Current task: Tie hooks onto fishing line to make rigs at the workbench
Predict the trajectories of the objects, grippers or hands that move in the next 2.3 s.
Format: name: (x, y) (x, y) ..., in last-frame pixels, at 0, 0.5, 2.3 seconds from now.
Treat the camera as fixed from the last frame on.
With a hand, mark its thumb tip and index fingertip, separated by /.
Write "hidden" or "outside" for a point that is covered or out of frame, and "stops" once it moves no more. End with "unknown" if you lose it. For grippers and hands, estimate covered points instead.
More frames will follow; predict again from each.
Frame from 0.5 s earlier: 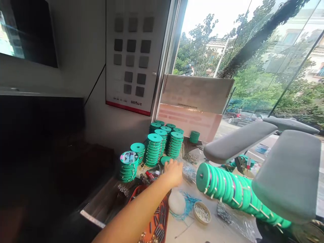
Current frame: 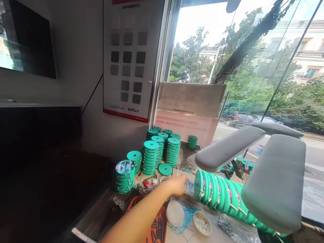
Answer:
stack of green spools wound with rigs: (233, 199) (233, 199) (197, 185)
left hand: (186, 190)/(186, 181) (187, 208)/(185, 172) (170, 204)/(166, 169)

